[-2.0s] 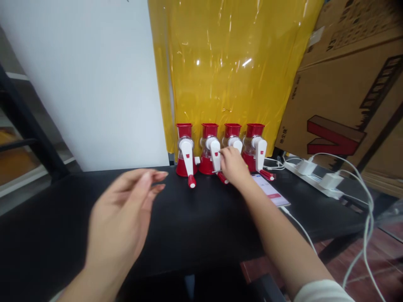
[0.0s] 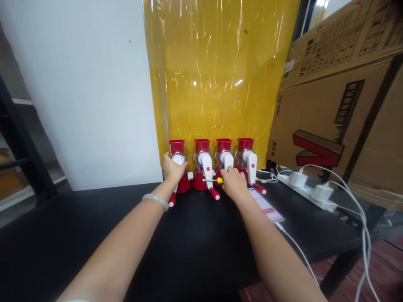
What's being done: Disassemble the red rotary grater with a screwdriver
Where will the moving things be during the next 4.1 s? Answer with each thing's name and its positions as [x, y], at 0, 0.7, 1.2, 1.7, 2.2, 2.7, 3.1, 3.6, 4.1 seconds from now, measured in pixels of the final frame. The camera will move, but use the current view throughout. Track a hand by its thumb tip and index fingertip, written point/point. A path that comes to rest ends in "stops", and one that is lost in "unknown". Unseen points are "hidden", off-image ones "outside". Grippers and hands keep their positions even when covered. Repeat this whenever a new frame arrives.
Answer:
yellow and green screwdriver: [219, 180] [206, 166] [185, 204] [206, 198] [213, 194] [212, 194] [216, 196] [221, 198] [221, 198]
clear plastic grater housing: [178, 162] [169, 162] [160, 164] [168, 167] [182, 174] [187, 180] stops
red grater base: [183, 185] [178, 184] [170, 184] [176, 189] [183, 199] [185, 207] [184, 209] stops
white crank handle with red grip: [176, 180] [159, 187] [149, 184] [149, 184] [159, 184] [160, 189] [159, 189] [158, 188] [161, 191]
red food pusher: [177, 147] [161, 148] [151, 149] [162, 150] [182, 156] [188, 160] [186, 161] stops
perforated metal grating drum: hidden [172, 160] [163, 160] [169, 164] [184, 173] [187, 178] [186, 180] stops
left hand: [187, 162]/[169, 152] [166, 162]/[156, 158] [155, 165]/[143, 161] [156, 165]/[151, 161] [170, 167]/[169, 162] [168, 162]/[172, 163] [155, 157]/[155, 169] [152, 164]/[162, 173] [167, 205]/[163, 185]
right hand: [226, 180]/[223, 176] [208, 173]/[210, 169] [191, 211]/[192, 206] [211, 198]/[209, 197] [220, 197]/[218, 199] [214, 196]/[213, 194] [211, 196]/[205, 193] [194, 159]/[198, 147] [184, 159]/[182, 146]

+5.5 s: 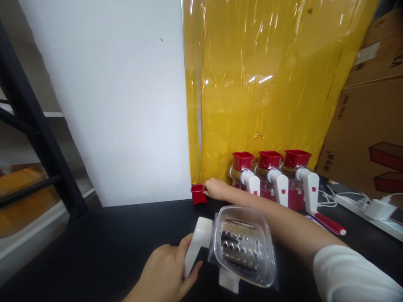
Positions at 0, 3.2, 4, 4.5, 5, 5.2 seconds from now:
clear plastic grater housing: [243, 247] [233, 205] [230, 203] stops
white crank handle with red grip: [195, 248] [200, 216] [203, 215] [203, 216] [200, 213] [200, 214]
perforated metal grating drum: [241, 250] [242, 214] stops
left hand: [195, 257]/[196, 240] [211, 210]/[207, 211] [211, 210]/[207, 211] [211, 210]/[207, 210] [207, 208]/[205, 210] [206, 211]/[204, 210]
right hand: [204, 193]/[206, 193] [243, 229]/[239, 217] [240, 226]/[238, 215] [240, 224]/[239, 217] [243, 229]/[240, 218] [244, 228]/[240, 219]

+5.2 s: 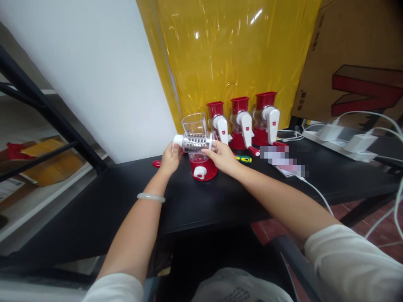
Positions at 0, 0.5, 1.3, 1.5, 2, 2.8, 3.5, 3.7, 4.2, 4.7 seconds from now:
clear plastic grater housing: [196, 139] [199, 142] [194, 147] [193, 147] [193, 148] [193, 149] [193, 149] [193, 149] [193, 149] [182, 146]
red grater base: [203, 170] [204, 173] [196, 182] [195, 182] [196, 183] [195, 183] [195, 183] [195, 183] [194, 183] [182, 180]
white crank handle with red grip: [174, 149] [130, 158] [162, 161] [160, 160] [155, 166] [145, 176] [144, 178] stops
perforated metal grating drum: [198, 142] [201, 144] [200, 149] [199, 149] [200, 149] [209, 150] [217, 146] [220, 143] [221, 140] [223, 136]
left hand: [175, 144]/[180, 149] [120, 140]/[142, 146] [155, 142]/[170, 156] [171, 151]/[167, 160] [164, 161]/[159, 162] [154, 174]/[148, 170] [155, 172]/[148, 169] [157, 164]/[147, 160] [180, 166]/[184, 143] [183, 161]/[181, 154]
right hand: [200, 150]/[200, 147] [203, 149]/[204, 146] [200, 158]/[201, 151] [199, 158]/[201, 150] [199, 158]/[201, 151] [217, 141]/[216, 144] [224, 138]/[225, 144] [228, 136]/[229, 142] [232, 131]/[231, 137] [234, 128]/[231, 137]

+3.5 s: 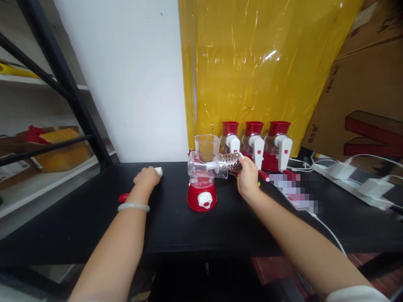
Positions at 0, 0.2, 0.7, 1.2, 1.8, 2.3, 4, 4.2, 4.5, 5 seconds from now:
clear plastic grater housing: [205, 162] [205, 162] [205, 162] [194, 157] [182, 153] [181, 154] [182, 153] [183, 153] [193, 158] [195, 161]
red grater base: [202, 197] [202, 197] [201, 197] [188, 191] [182, 184] [180, 186] [180, 187] [181, 187] [190, 190] [196, 190]
perforated metal grating drum: [230, 164] [234, 162] [235, 158] [237, 155] [220, 174] [211, 165] hidden [206, 159] stops
left hand: [161, 178]/[154, 173] [164, 170]/[155, 163] [193, 177]/[197, 155] [194, 173]/[192, 165] [183, 166]/[181, 159] [181, 167]/[180, 161] [183, 167]/[182, 161] [184, 167]/[182, 161] [194, 172]/[191, 163] [192, 194]/[185, 171]
right hand: [239, 157]/[238, 163] [242, 156]/[242, 162] [248, 152]/[246, 157] [251, 150]/[245, 157] [216, 158]/[220, 167] [202, 155]/[205, 157] unknown

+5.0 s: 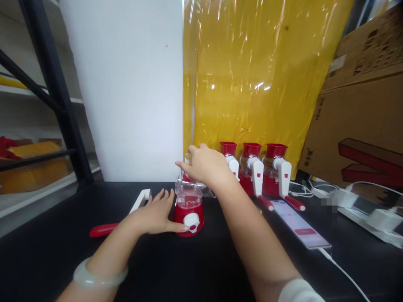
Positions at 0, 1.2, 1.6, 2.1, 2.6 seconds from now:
red grater base: [189, 220] [195, 216] [197, 214] stops
left hand: [185, 227]/[179, 195] [197, 224]/[177, 225] [203, 228]/[179, 225] [202, 227]/[177, 223] [201, 227]/[176, 226]
right hand: [176, 162]/[189, 156] [189, 166]/[188, 153] [189, 164]/[187, 153] [191, 166]/[187, 154] [186, 171]/[175, 153]

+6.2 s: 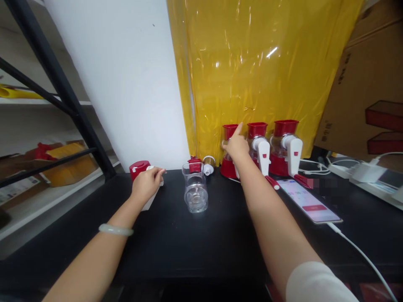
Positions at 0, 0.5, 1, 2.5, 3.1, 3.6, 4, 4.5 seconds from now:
white crank handle with red grip: [150, 200] [150, 200] [150, 200] [150, 200] [150, 200] [153, 183] [164, 176] [165, 177]
red rotary grater with white crank: [232, 153] [232, 153] [233, 153] [240, 152] stops
left hand: [164, 170]/[163, 174] [158, 167]/[154, 183] [158, 171]/[163, 170] [151, 165]/[155, 176] [165, 184]/[152, 179] [160, 179]/[155, 179] [170, 171]/[166, 172] [171, 173]/[167, 172]
right hand: [224, 146]/[243, 123] [226, 147]/[245, 123] [227, 147]/[247, 121] [235, 146]/[257, 121] [229, 122]/[246, 104] [232, 170]/[228, 168] [238, 185]/[234, 175] [244, 183]/[239, 177]

